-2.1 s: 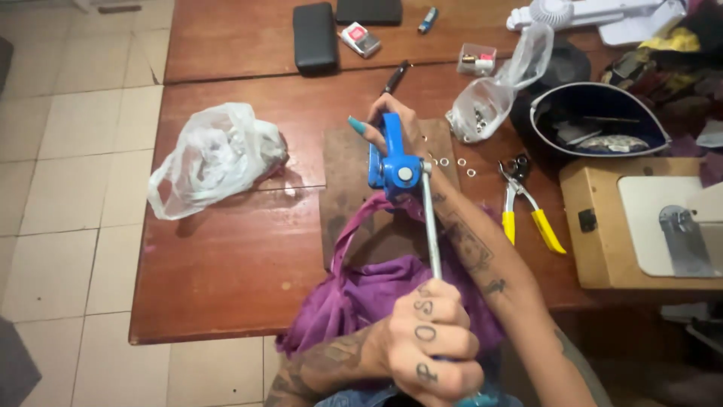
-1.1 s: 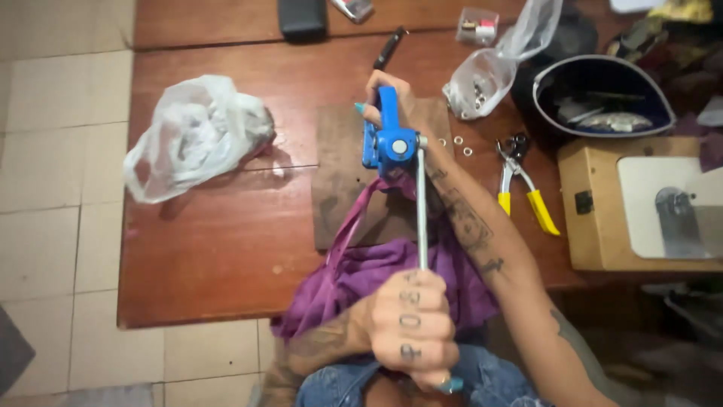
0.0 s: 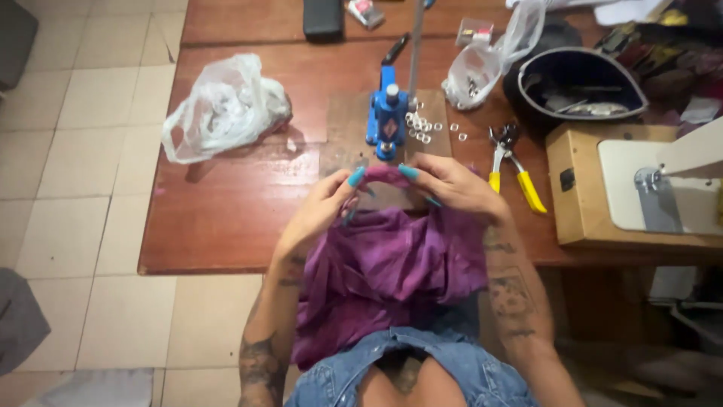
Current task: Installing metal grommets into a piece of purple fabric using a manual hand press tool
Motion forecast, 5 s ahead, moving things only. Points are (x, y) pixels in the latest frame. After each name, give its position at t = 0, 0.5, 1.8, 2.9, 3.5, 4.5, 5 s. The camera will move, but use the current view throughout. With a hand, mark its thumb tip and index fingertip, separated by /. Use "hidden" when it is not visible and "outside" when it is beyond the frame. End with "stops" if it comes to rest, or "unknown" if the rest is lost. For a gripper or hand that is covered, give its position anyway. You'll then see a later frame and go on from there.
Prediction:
purple fabric garment: (384, 266) (403, 274) (395, 263) (396, 264) (395, 263) (398, 266) (395, 272)
left hand: (355, 179)/(367, 190) (401, 201)/(410, 215) (405, 194)/(422, 191) (403, 190)/(421, 196) (409, 196)/(428, 201) (412, 195)/(431, 201) (410, 203)/(422, 214)
right hand: (408, 175)/(406, 186) (434, 190)/(432, 207) (453, 203)/(425, 194) (453, 210)/(430, 200) (428, 188)/(442, 171) (430, 202)/(437, 172) (422, 208)/(432, 212)

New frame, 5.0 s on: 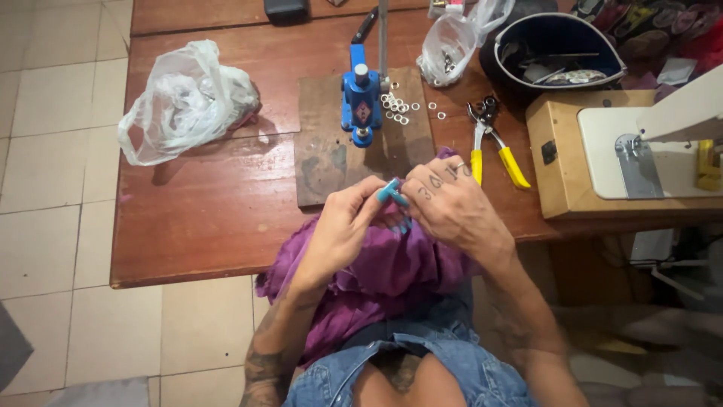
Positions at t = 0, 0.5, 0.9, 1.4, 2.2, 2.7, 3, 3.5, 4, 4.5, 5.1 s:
purple fabric garment: (378, 266) (384, 269) (383, 277) (369, 277) (385, 255) (384, 272) (373, 288) (391, 270) (396, 243) (400, 231) (396, 244)
left hand: (390, 190)/(402, 201) (390, 191)/(399, 211) (396, 208)/(389, 226) (415, 238)/(394, 252) (365, 176)/(371, 203) (400, 207)/(388, 235) (341, 240)/(339, 254) (358, 238)/(340, 243) (350, 203)/(340, 203) (364, 203)/(354, 208) (356, 200)/(348, 207)
right hand: (403, 195)/(413, 198) (410, 193)/(416, 204) (406, 204)/(415, 215) (417, 258)/(416, 245) (489, 227)/(495, 222) (417, 211)/(394, 197) (452, 215)/(452, 227) (508, 221)/(505, 230) (436, 156)/(442, 157) (391, 108)/(407, 87) (399, 107)/(401, 118)

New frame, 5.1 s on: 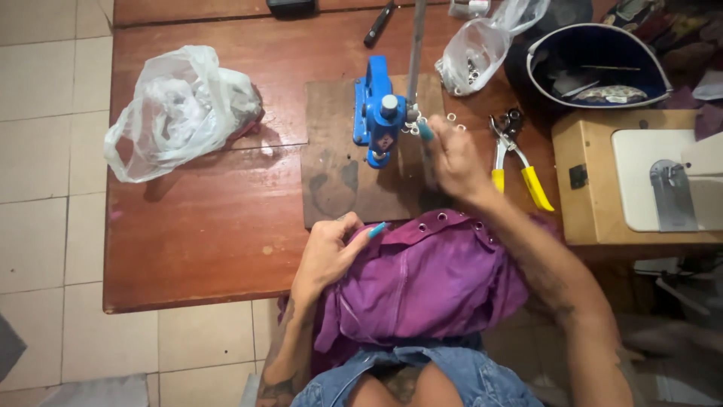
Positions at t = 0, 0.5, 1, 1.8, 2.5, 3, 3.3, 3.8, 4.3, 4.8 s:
purple fabric garment: (416, 283) (408, 298) (404, 300) (406, 302) (398, 305) (399, 298) (393, 292) (396, 285) stops
left hand: (373, 233)/(364, 239) (366, 235)/(358, 241) (364, 238)/(358, 244) (354, 228)/(353, 241) (352, 208)/(351, 215) (365, 203)/(366, 206) (374, 209)/(377, 209) (374, 164)/(375, 179) (361, 155)/(354, 171) (364, 158)/(357, 172)
right hand: (422, 132)/(422, 141) (390, 139)/(390, 163) (393, 132)/(388, 146) (427, 188)/(416, 180) (404, 186)/(402, 204) (403, 185)/(402, 193) (393, 183)/(390, 193) (402, 144)/(402, 161) (397, 143)/(404, 157) (387, 145)/(399, 155)

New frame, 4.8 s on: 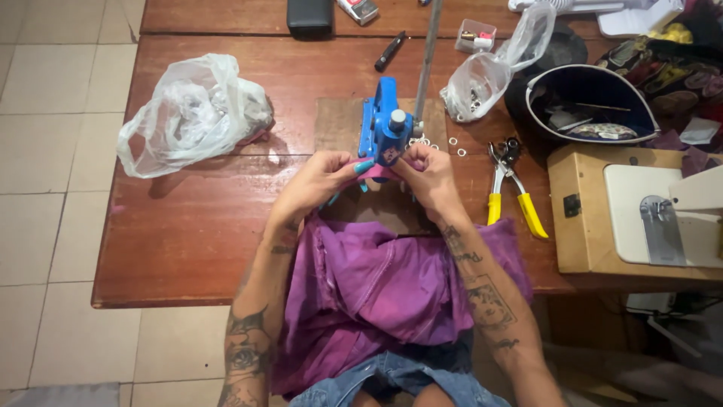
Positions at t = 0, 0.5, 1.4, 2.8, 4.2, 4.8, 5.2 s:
purple fabric garment: (386, 292) (384, 297) (394, 289) (405, 284) (392, 296) stops
left hand: (367, 169)/(360, 182) (391, 169)/(391, 124) (389, 169)/(384, 140) (393, 165)/(391, 137) (385, 179)/(385, 135) (388, 176)/(390, 134) (386, 177)/(393, 141)
right hand: (389, 159)/(400, 170) (392, 158)/(401, 166) (396, 155)/(401, 155) (445, 138)/(452, 139) (381, 172)/(391, 166) (381, 173)/(391, 161) (378, 174)/(389, 167)

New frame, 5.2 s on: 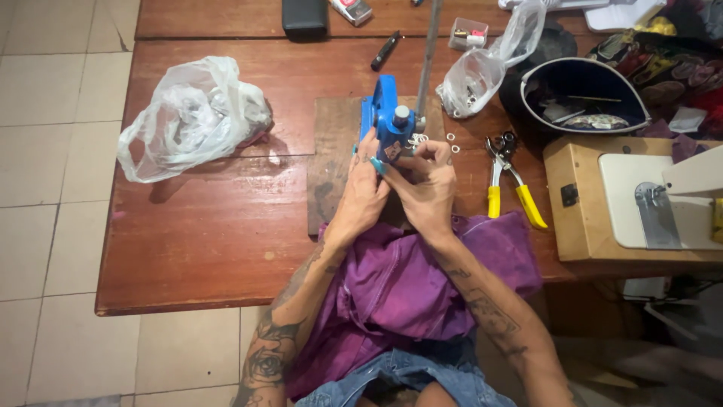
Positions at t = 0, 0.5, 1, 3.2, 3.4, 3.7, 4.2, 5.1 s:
purple fabric garment: (401, 288) (406, 288) (407, 288) (394, 287) (394, 290) (386, 296) (389, 303) (383, 272)
blue hand press with metal lever: (391, 119) (391, 119) (391, 119) hidden hidden (446, 129) (460, 175) (403, 132)
right hand: (382, 170)/(393, 163) (384, 169)/(394, 160) (382, 172)/(395, 154) (380, 167)/(393, 159) (380, 168)/(391, 159) (393, 181)/(384, 161) (400, 191)/(398, 162) (354, 89)/(375, 101)

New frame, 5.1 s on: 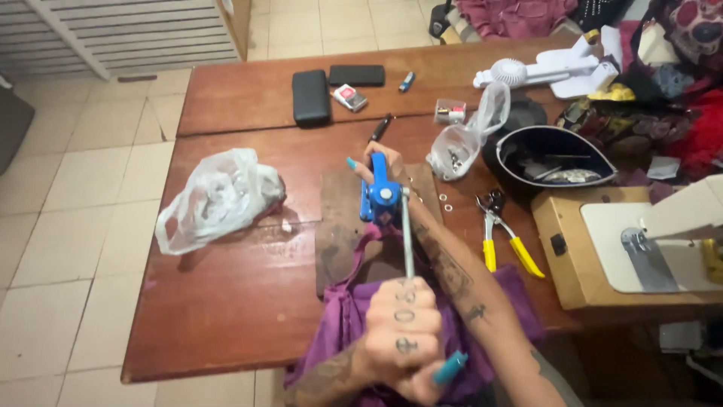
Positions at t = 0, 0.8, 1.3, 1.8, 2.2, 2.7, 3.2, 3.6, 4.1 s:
purple fabric garment: (367, 322) (367, 322) (367, 322) (367, 322) (408, 343) (411, 345) (422, 365) stops
blue hand press with metal lever: (383, 193) (382, 191) (380, 186) (426, 227) (408, 217) (392, 205) stops
right hand: (350, 161)/(368, 169) (352, 158)/(364, 161) (359, 162)/(371, 165) (404, 202)/(398, 164) (401, 259)/(402, 220) (435, 235)/(424, 222) (461, 283)/(452, 266) (454, 287)/(443, 275) (449, 279)/(444, 268)

